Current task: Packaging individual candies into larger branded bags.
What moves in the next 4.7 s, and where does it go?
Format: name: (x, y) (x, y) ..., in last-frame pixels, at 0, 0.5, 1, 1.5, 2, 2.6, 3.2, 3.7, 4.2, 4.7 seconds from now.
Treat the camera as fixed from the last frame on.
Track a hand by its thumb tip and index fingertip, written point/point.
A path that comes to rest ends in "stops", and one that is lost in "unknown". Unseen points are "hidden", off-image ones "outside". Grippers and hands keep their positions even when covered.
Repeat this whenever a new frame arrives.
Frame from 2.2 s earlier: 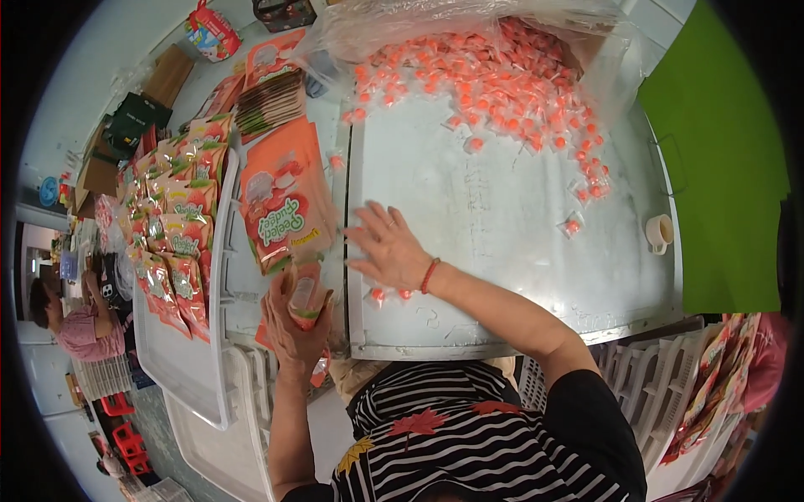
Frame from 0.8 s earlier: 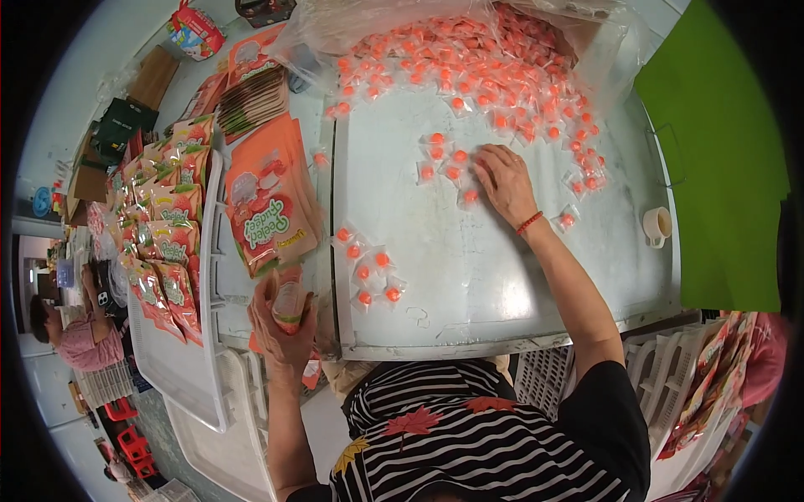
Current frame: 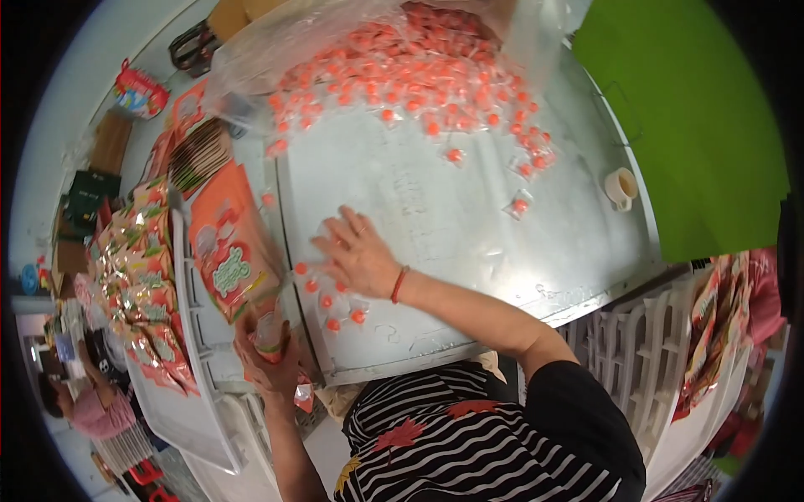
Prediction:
orange Peeled Fudge pouch: (268, 341) (267, 336) (268, 342) (263, 344) (269, 342) (274, 343) (270, 348) (300, 320) (296, 319) (302, 313)
bunch of wrapped orange candies: hidden (534, 169) (486, 207) (486, 207) (481, 203) (440, 230) (392, 245) hidden hidden hidden
left hand: (287, 337)/(242, 315) (282, 334)/(239, 310) (284, 337)/(238, 314) (282, 341)/(235, 322) (285, 340)/(240, 318) (294, 339)/(246, 317) (296, 342)/(247, 323) (340, 315)/(294, 276) (352, 317)/(321, 270) (365, 297)/(315, 252)
right hand: (333, 260)/(327, 238) (529, 162)/(525, 146) (566, 195)/(555, 186) (520, 205)/(522, 190) (476, 205)/(479, 170) (433, 248)/(431, 200) (413, 225)/(405, 183) (379, 259)/(376, 242) (370, 286)/(362, 284) (329, 270)/(331, 267)

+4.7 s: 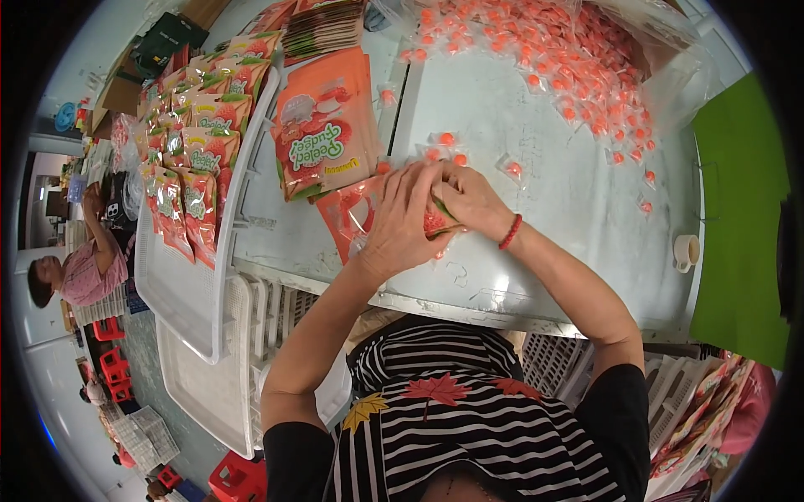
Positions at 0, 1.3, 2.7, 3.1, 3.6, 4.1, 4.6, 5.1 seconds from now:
orange Peeled Fudge pouch: (383, 216) (323, 189) (317, 166) (294, 187) (374, 173) (386, 165) (385, 162) (372, 171)
left hand: (451, 228)/(434, 160) (366, 211)/(275, 164) (368, 182)/(264, 148) (343, 202)/(231, 177) (423, 194)/(348, 138) (438, 178)/(375, 123) (419, 184)/(353, 131) (401, 195)/(329, 144)
right hand: (429, 186)/(426, 186) (407, 225)/(408, 209) (425, 130)/(422, 119) (394, 173)/(400, 152) (442, 139)/(450, 134) (438, 80)/(438, 87) (442, 132)/(442, 124) (490, 138)/(482, 119)

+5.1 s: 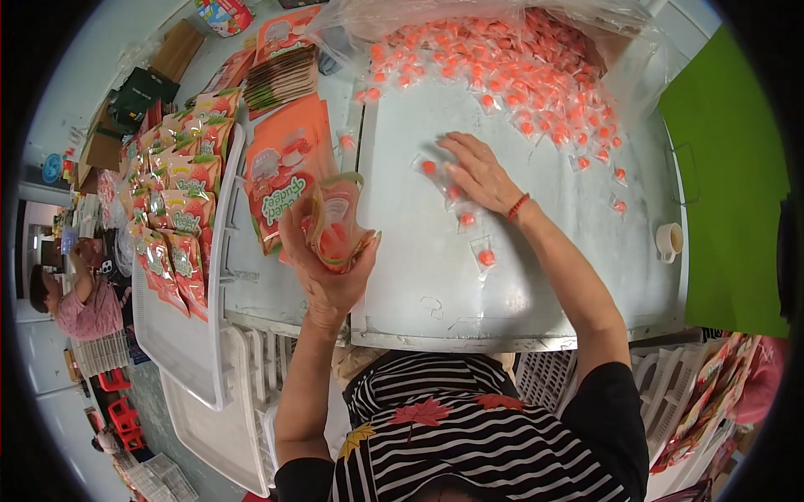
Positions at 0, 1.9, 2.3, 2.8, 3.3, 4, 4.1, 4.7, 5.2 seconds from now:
orange Peeled Fudge pouch: (334, 223) (357, 241) (355, 238) (355, 226) (339, 224) (373, 267) (378, 267) (365, 280) (351, 284)
left hand: (367, 240)/(289, 205) (431, 247)/(393, 191) (429, 247)/(380, 188) (426, 234)/(351, 183) (416, 225)/(335, 182) (354, 226)/(376, 225) (356, 229)/(378, 227) (340, 249)/(354, 234) (323, 253)/(333, 242)
right hand: (450, 169)/(441, 149) (425, 234)/(428, 224) (411, 238)/(417, 225) (412, 122)/(395, 138) (365, 228)/(365, 214) (410, 277)/(416, 253) (408, 280)/(416, 259) (400, 256)/(410, 234) (404, 270)/(410, 247)

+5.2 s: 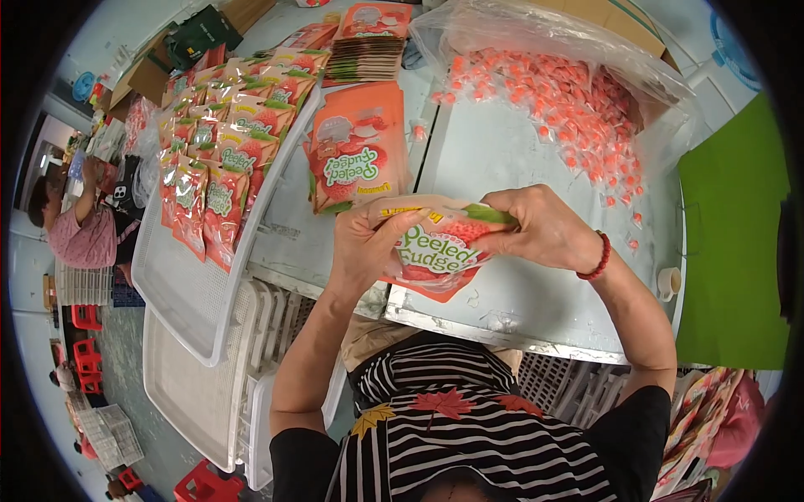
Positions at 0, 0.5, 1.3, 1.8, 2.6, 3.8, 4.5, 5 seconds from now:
orange Peeled Fudge pouch: (435, 246) (375, 249) (192, 219) (227, 209) stops
orange Peeled Fudge pouch: (356, 153) (356, 153) (356, 153) (356, 153) (356, 153) (401, 189) (412, 188) (447, 202)
left hand: (414, 213)/(424, 206) (359, 222)/(367, 210) (215, 231)/(184, 221) (200, 198)/(177, 208) (311, 194)/(302, 174) (409, 222)/(399, 222) (439, 224)/(447, 205) (485, 259)/(506, 233)
right hand: (481, 245)/(487, 228) (416, 243)/(425, 228) (185, 229)/(188, 222) (377, 200)/(374, 204) (445, 262)/(439, 264) (441, 225)/(442, 231) (454, 228)/(465, 226) (495, 220)/(472, 211)

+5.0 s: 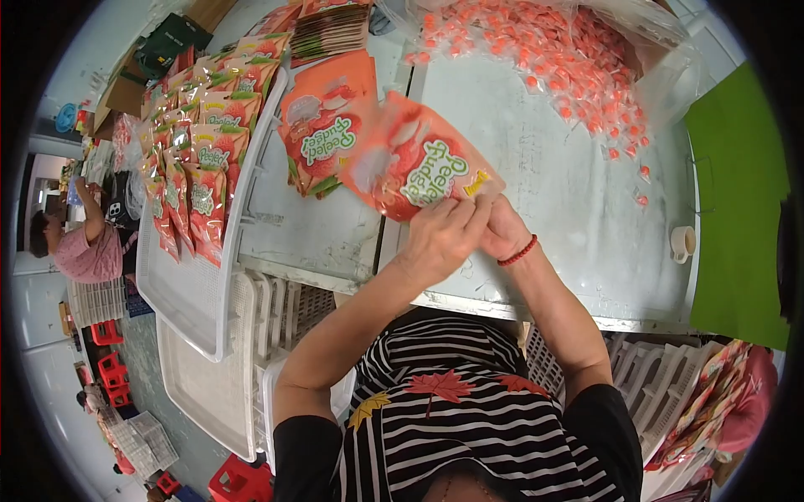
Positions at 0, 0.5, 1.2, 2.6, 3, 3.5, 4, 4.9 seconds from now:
orange Peeled Fudge pouch: (421, 166) (460, 210) (456, 224) (360, 220) (352, 227) (346, 224) (355, 224) (342, 265)
bunch of wrapped orange candies: hidden hidden hidden (505, 155) (505, 155) (506, 156) (484, 173) (459, 181)
left hand: (468, 223)/(487, 193) (485, 278)/(505, 200) (490, 272)/(502, 174) (394, 245)/(359, 174) (384, 254)/(342, 189) (371, 252)/(333, 187) (385, 249)/(344, 188) (369, 300)/(336, 232)
right hand: (475, 179)/(448, 172) (451, 200)/(440, 174) (446, 247)/(428, 233) (551, 98)/(553, 87) (580, 120)/(563, 113) (531, 117)/(510, 117) (460, 188)/(459, 159) (499, 76)/(508, 54)

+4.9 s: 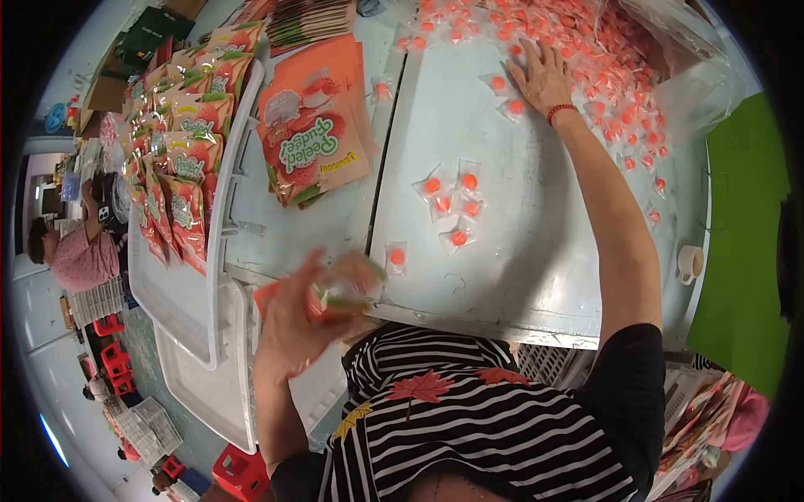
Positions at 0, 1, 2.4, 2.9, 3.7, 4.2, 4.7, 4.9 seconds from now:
orange Peeled Fudge pouch: (327, 291) (430, 281) (386, 306) (399, 306) (391, 300) (384, 251) (369, 230) (363, 219)
bunch of wrapped orange candies: hidden (517, 120) (424, 154) (446, 176) (446, 176) (446, 176) hidden hidden
handful of wrapped orange candies: hidden hidden hidden (554, 96) (543, 117) (517, 163) (475, 132) (437, 163)
left hand: (356, 324)/(319, 253) (446, 284)/(419, 220) (401, 337)/(370, 245) (417, 340)/(378, 244) (409, 332)/(369, 239) (416, 284)/(347, 206) (435, 228)/(379, 174) (430, 217)/(367, 167)
right hand: (508, 65)/(519, 40) (599, 100)/(587, 88) (408, 159)/(399, 149) (533, 107)/(543, 84) (570, 94)/(562, 82) (498, 162)/(505, 147) (462, 117)/(460, 129) (424, 153)/(428, 157)

